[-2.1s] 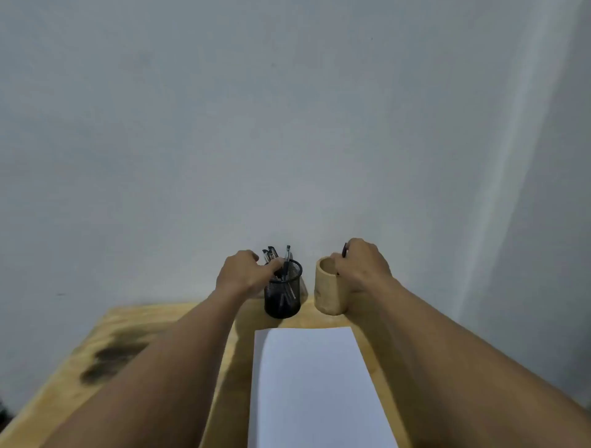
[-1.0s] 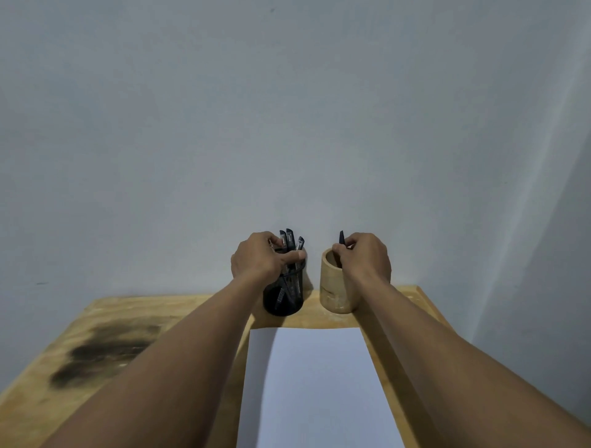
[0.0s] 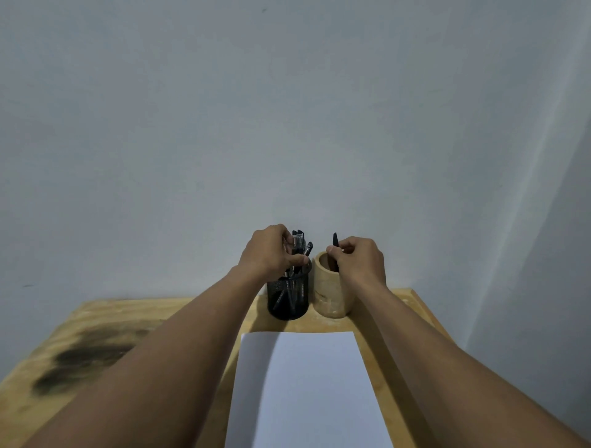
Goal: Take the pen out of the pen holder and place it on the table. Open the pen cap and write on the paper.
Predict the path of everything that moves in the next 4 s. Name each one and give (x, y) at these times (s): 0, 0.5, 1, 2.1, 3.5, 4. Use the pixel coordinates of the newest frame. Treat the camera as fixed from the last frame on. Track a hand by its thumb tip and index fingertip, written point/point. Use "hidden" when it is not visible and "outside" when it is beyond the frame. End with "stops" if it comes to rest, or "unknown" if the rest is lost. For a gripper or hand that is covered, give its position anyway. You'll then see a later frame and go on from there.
black ballpoint pen: (335, 251) (337, 252) (338, 251) (281, 218) (181, 404) (201, 346)
bunch of clear gel pens: (294, 263) (286, 267) (284, 266) (202, 254) (123, 415) (126, 418)
left hand: (308, 260)/(290, 246) (295, 256)/(284, 253) (295, 255)/(280, 253) (220, 230)/(215, 224) (169, 349)/(179, 331) (184, 336)/(196, 331)
right hand: (331, 244)/(333, 249) (334, 244)/(333, 247) (335, 242)/(334, 245) (284, 185)/(280, 190) (178, 378)/(191, 372) (204, 350)/(207, 357)

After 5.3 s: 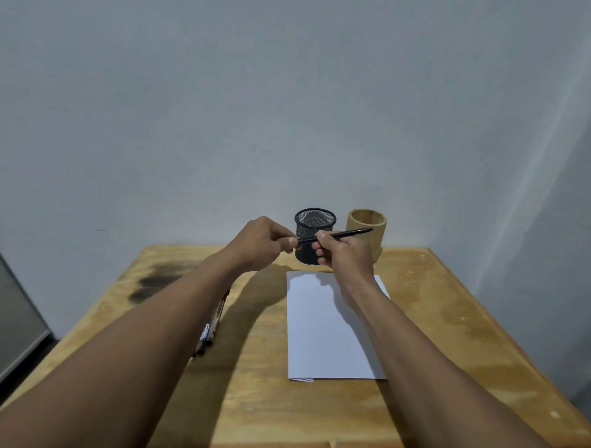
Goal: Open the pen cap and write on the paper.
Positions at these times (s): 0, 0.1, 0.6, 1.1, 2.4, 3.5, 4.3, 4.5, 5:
black ballpoint pen: (332, 236) (332, 235) (343, 235) (344, 265) (347, 266) (344, 270) (349, 268) (352, 268) (355, 258)
black pen cap: (300, 241) (300, 241) (283, 244) (293, 264) (295, 271) stops
left hand: (295, 238)/(298, 248) (294, 238)/(298, 249) (277, 242)/(281, 246) (284, 266)/(288, 265) (313, 307)/(304, 278) (313, 307)/(305, 277) (313, 307)/(304, 278) (313, 307)/(304, 279) (292, 268)/(290, 261)
right hand: (319, 233)/(314, 240) (319, 232)/(314, 240) (323, 235)/(321, 239) (329, 264)/(324, 269) (327, 270)/(327, 273) (326, 275)/(327, 280) (329, 274)/(332, 278) (332, 272)/(335, 278) (341, 259)/(336, 268)

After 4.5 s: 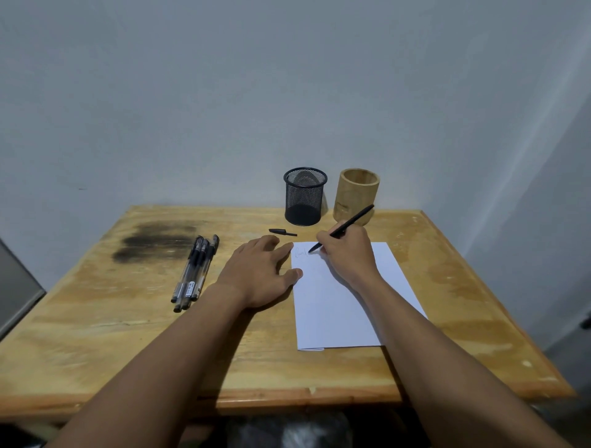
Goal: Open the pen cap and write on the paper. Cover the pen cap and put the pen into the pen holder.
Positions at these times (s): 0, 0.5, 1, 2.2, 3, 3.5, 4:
black ballpoint pen: (341, 229) (344, 218) (347, 210) (340, 211) (400, 135) (369, 164) (352, 169)
black pen cap: (282, 232) (286, 232) (293, 217) (308, 205) (412, 103) (369, 144) (350, 164)
left hand: (299, 267)/(292, 240) (279, 228)/(278, 221) (286, 221)/(291, 219) (306, 201)/(306, 203) (360, 206)/(345, 193) (362, 203)/(349, 184) (351, 198)/(335, 184)
right hand: (320, 233)/(323, 238) (329, 220)/(324, 229) (329, 209)/(327, 212) (349, 214)/(348, 211) (399, 133)/(400, 127) (368, 165)/(368, 164) (373, 159)/(370, 153)

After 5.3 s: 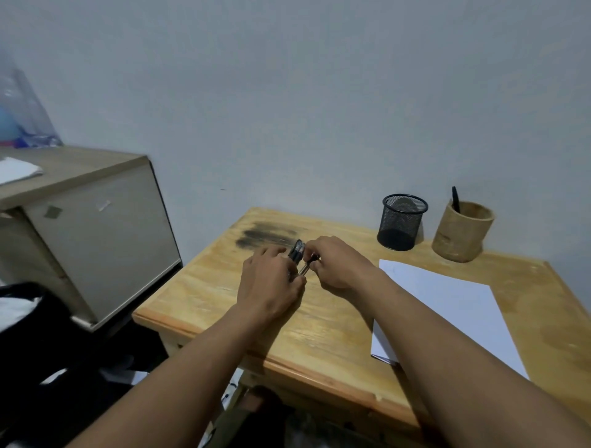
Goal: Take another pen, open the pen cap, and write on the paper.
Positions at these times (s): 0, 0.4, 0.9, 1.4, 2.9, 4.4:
clear gel pen with white label: (306, 267) (313, 253) (406, 216) (425, 226) (430, 255) (430, 270)
clear pen cap with black clip: hidden hidden hidden (385, 226) (386, 256) (387, 257)
left hand: (304, 273)/(298, 270) (308, 250)/(306, 241) (370, 234)/(370, 231) (384, 226)/(389, 227) (371, 247)/(380, 242) (381, 288)/(381, 267)
right hand: (315, 261)/(308, 262) (330, 250)/(320, 251) (391, 225)/(388, 226) (407, 224)/(405, 226) (416, 253)/(412, 258) (407, 269)/(412, 273)

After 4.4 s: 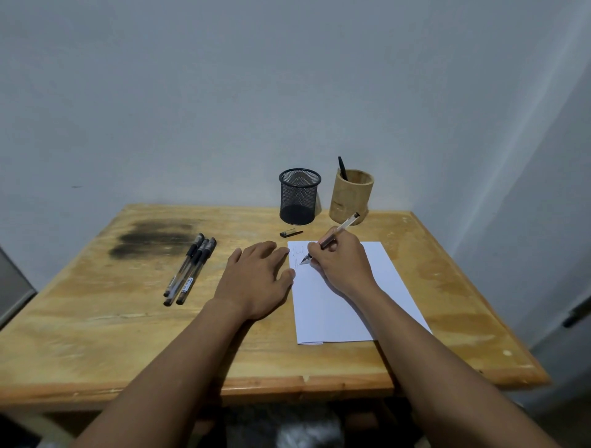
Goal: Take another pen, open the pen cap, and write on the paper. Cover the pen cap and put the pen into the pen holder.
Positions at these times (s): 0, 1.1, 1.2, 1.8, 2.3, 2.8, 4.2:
clear gel pen with white label: (331, 238) (346, 218) (347, 216) (351, 202) (354, 197) (348, 198) (309, 152)
clear pen cap with black clip: (291, 234) (293, 233) (294, 233) (305, 209) (312, 203) (315, 205) (313, 128)
left hand: (290, 266)/(287, 245) (285, 227)/(282, 228) (287, 228)/(284, 228) (295, 213)/(300, 213) (302, 206)/(305, 206) (306, 206)/(310, 206) (307, 206)/(287, 189)
right hand: (311, 241)/(316, 244) (331, 218)/(324, 230) (331, 217)/(324, 226) (334, 199)/(334, 199) (338, 195)/(338, 195) (333, 196)/(333, 197) (306, 145)/(309, 140)

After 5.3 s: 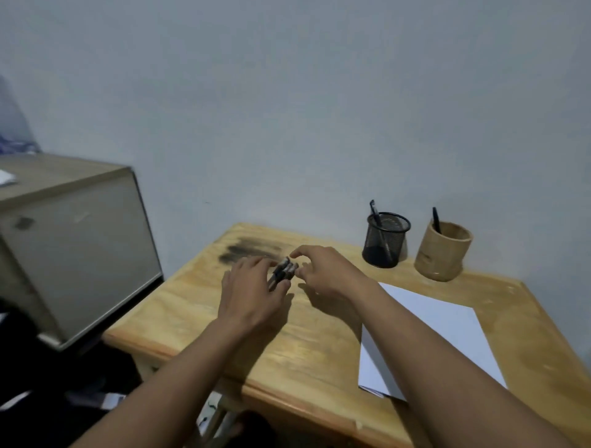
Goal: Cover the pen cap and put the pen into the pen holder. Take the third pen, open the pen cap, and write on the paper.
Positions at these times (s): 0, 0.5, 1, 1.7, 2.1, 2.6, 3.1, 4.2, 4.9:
clear gel pen with black grip: hidden (284, 291) (302, 259) (408, 250) (409, 251) (418, 268) (419, 277) (407, 297) (414, 296)
clear pen cap with black clip: hidden hidden hidden (373, 257) (376, 257) (366, 264) (373, 275) stops
left hand: (289, 279)/(278, 262) (278, 302)/(275, 295) (291, 258)/(290, 242) (367, 257)/(367, 261) (369, 253)/(366, 264) (356, 262)/(363, 260) (362, 263)/(369, 255) (367, 326)/(366, 292) (367, 326)/(367, 293)
right hand: (298, 266)/(290, 255) (293, 284)/(286, 284) (316, 268)/(310, 266) (387, 248)/(382, 253) (390, 246)/(385, 251) (397, 266)/(396, 273) (402, 272)/(397, 281) (384, 299)/(388, 305) (390, 298)/(396, 303)

